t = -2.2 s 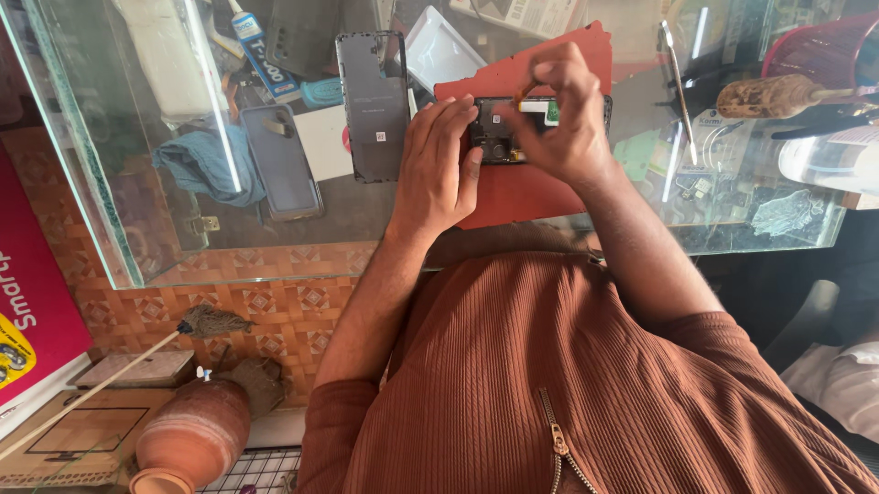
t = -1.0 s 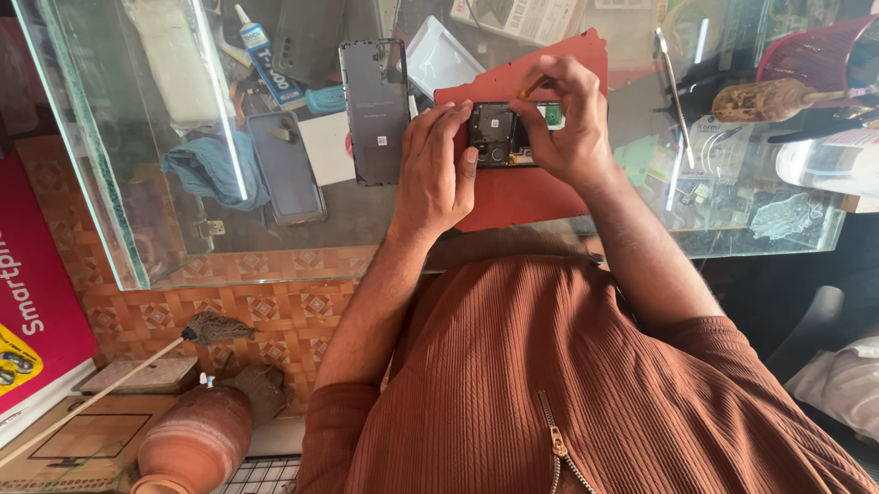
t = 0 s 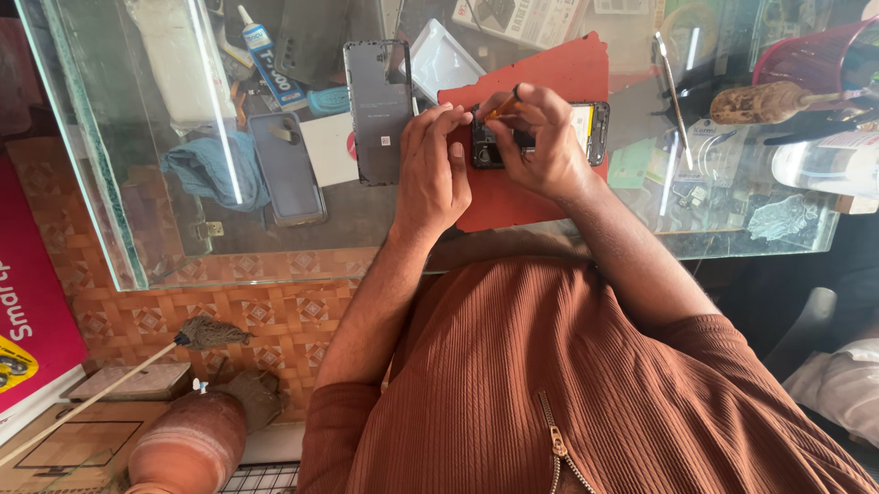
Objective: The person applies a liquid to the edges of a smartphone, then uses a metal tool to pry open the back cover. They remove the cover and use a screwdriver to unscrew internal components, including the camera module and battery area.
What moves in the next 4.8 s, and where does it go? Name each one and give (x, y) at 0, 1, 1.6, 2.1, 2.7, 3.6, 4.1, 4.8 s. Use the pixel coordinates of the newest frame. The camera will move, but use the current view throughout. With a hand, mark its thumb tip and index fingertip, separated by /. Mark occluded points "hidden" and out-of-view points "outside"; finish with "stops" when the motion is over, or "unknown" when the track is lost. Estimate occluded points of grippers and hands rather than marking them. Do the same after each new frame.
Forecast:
orange precision screwdriver: (499, 110) (489, 115) (484, 110) hidden hidden (511, 86) (496, 98) (497, 95)
left hand: (453, 142)/(458, 114) (450, 144)/(441, 107) (452, 146)/(447, 109) (454, 143)/(446, 108) (455, 145)/(447, 107) (457, 143)/(458, 114) (456, 142)/(455, 114) (456, 145)/(449, 108)
right hand: (497, 125)/(522, 89) (491, 145)/(498, 129) (488, 129)/(488, 109) (501, 133)/(493, 125) (507, 129)/(497, 127) (506, 102)/(542, 60) (490, 103)/(501, 81) (482, 107)/(503, 69)

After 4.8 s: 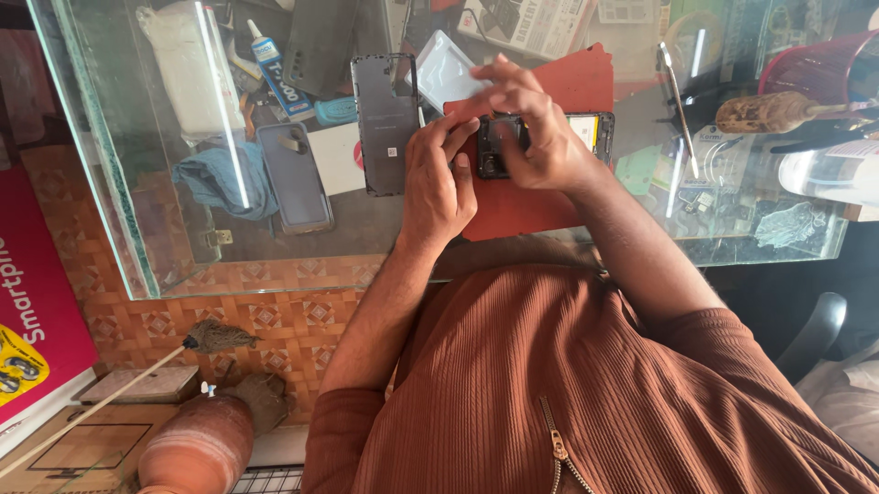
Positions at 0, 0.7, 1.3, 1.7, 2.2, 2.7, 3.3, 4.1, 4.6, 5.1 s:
orange precision screwdriver: (502, 104) (505, 102) (511, 102) (515, 102) (520, 141) (505, 165) (503, 156) (506, 154) (524, 196) (462, 237)
left hand: (460, 153)/(453, 117) (461, 153)/(454, 118) (462, 153)/(453, 118) (463, 152)/(453, 119) (457, 153)/(454, 117) (451, 157)/(454, 117) (440, 158)/(439, 117) (440, 163)/(445, 118) (441, 159)/(444, 117) (470, 151)/(470, 139)
right hand: (485, 116)/(506, 79) (489, 108)/(510, 69) (492, 107)/(511, 65) (492, 108)/(513, 69) (504, 156)/(538, 114) (495, 169)/(508, 148) (472, 159)/(491, 128) (481, 174)/(500, 138) (490, 203)/(470, 178) (534, 151)/(538, 149)

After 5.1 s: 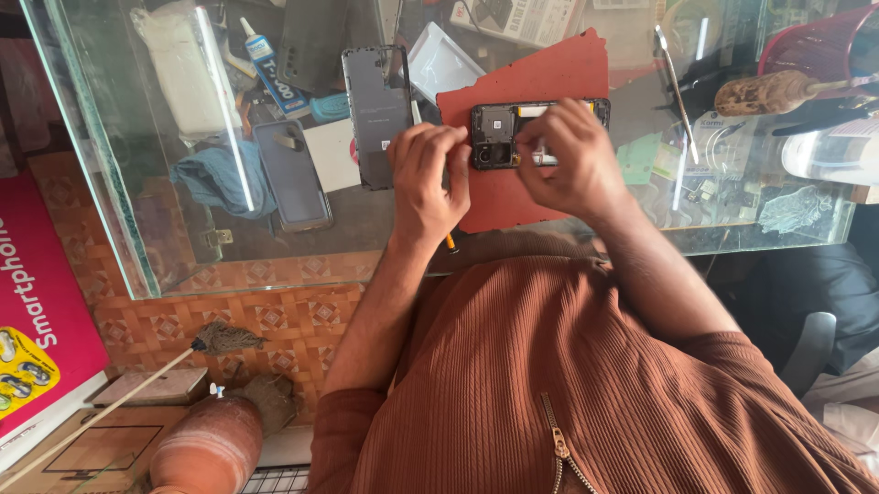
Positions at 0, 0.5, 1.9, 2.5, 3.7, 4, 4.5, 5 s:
opened black smartphone: (540, 133) (540, 133) (540, 133) (540, 138) (541, 155) (608, 126) (598, 121) (599, 121)
left hand: (461, 147)/(460, 134) (471, 170)/(466, 164) (442, 133)/(441, 130) (493, 193)/(480, 110) (512, 179)/(475, 88) (450, 139)/(448, 125) (494, 177)/(491, 176) (504, 122)/(508, 116)
right hand: (527, 144)/(530, 142) (574, 156)/(577, 148) (568, 151)/(571, 146) (562, 176)/(566, 108) (565, 153)/(565, 127) (642, 137)/(665, 127) (627, 137)/(649, 133) (627, 136)/(650, 132)

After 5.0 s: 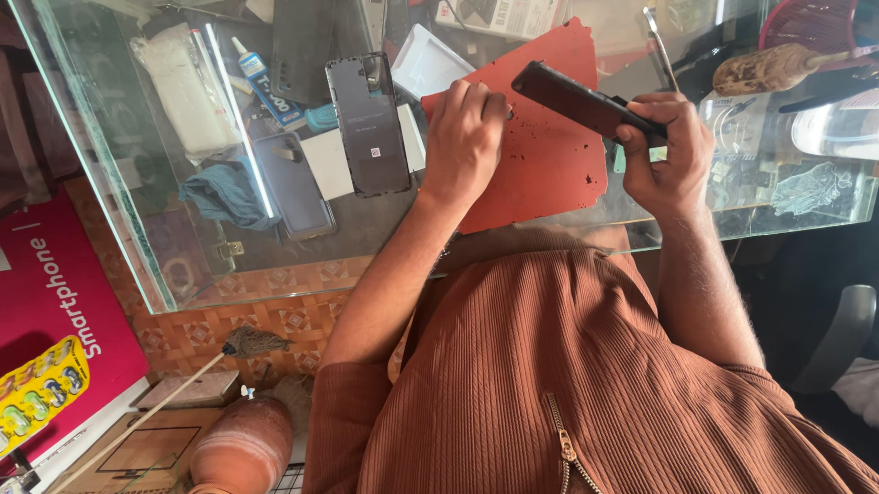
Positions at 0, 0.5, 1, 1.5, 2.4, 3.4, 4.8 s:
opened black smartphone: (589, 106) (555, 136) (528, 130) stops
left hand: (493, 113)/(496, 107) (394, 119)/(383, 119) (390, 123)/(381, 119) (459, 133)/(451, 127) (425, 124)/(414, 118) (463, 103)/(463, 103) (490, 123)/(491, 126)
right hand: (620, 119)/(643, 113) (589, 143)/(600, 136) (562, 151)/(564, 155) (566, 155)/(558, 155) stops

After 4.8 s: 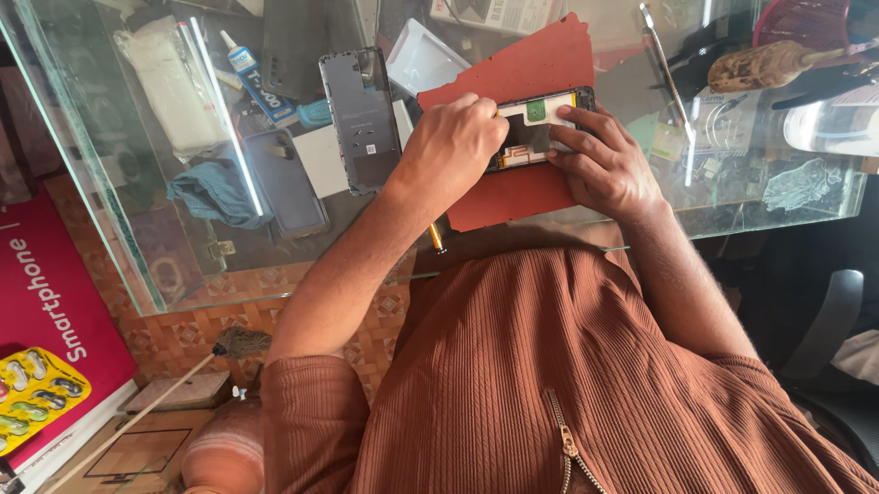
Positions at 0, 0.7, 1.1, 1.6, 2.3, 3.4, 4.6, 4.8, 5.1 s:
orange precision screwdriver: (433, 231) (433, 231) (433, 231) (433, 231) (433, 231) hidden (564, 150) (586, 158) (626, 148)
left hand: (486, 128)/(487, 131) (484, 131)/(477, 125) (451, 131)/(446, 123) (439, 163)/(435, 154) (457, 174)/(447, 164) (457, 160)/(448, 165) (456, 172)/(451, 169) (455, 175)/(450, 172) (446, 170)/(451, 169)
right hand: (567, 157)/(556, 156) (567, 156)/(555, 155) (569, 156)/(557, 155) (566, 153)/(559, 156) (565, 154)/(559, 156) (563, 158)/(560, 160) (548, 141)/(550, 136) (566, 152)/(569, 143) (597, 140)/(606, 130)

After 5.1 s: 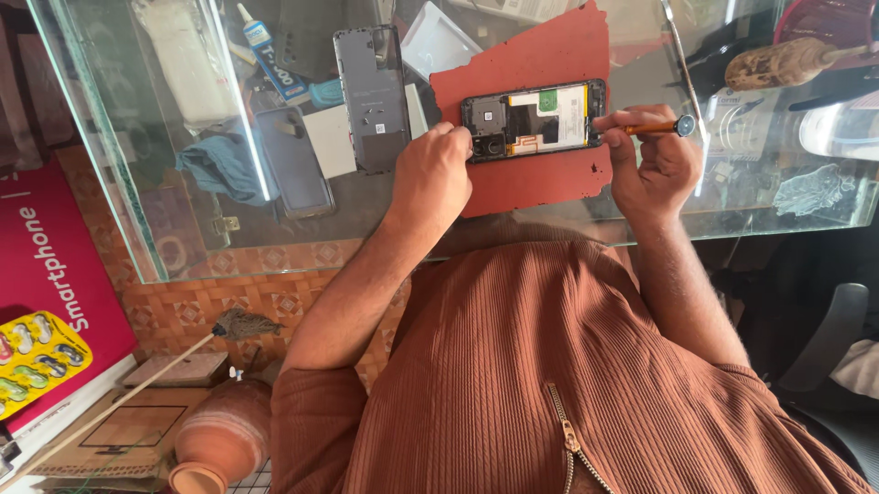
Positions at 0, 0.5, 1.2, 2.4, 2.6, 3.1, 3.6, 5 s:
orange precision screwdriver: (644, 129) (633, 131) (598, 138) (485, 141) (480, 150) (523, 127) (570, 103) (622, 103)
left hand: (456, 155)/(460, 154) (467, 154)/(460, 155) (465, 161)/(454, 148) (473, 169)/(432, 104) (474, 171)/(435, 105) (473, 169)/(446, 105) (464, 154)/(463, 145) (470, 156)/(466, 153)
right hand: (611, 130)/(621, 120) (604, 132)/(609, 121) (576, 141)/(583, 130) (484, 157)/(500, 128) (477, 157)/(490, 130) (478, 174)/(475, 160) (553, 123)/(609, 80) (600, 120)/(677, 72)

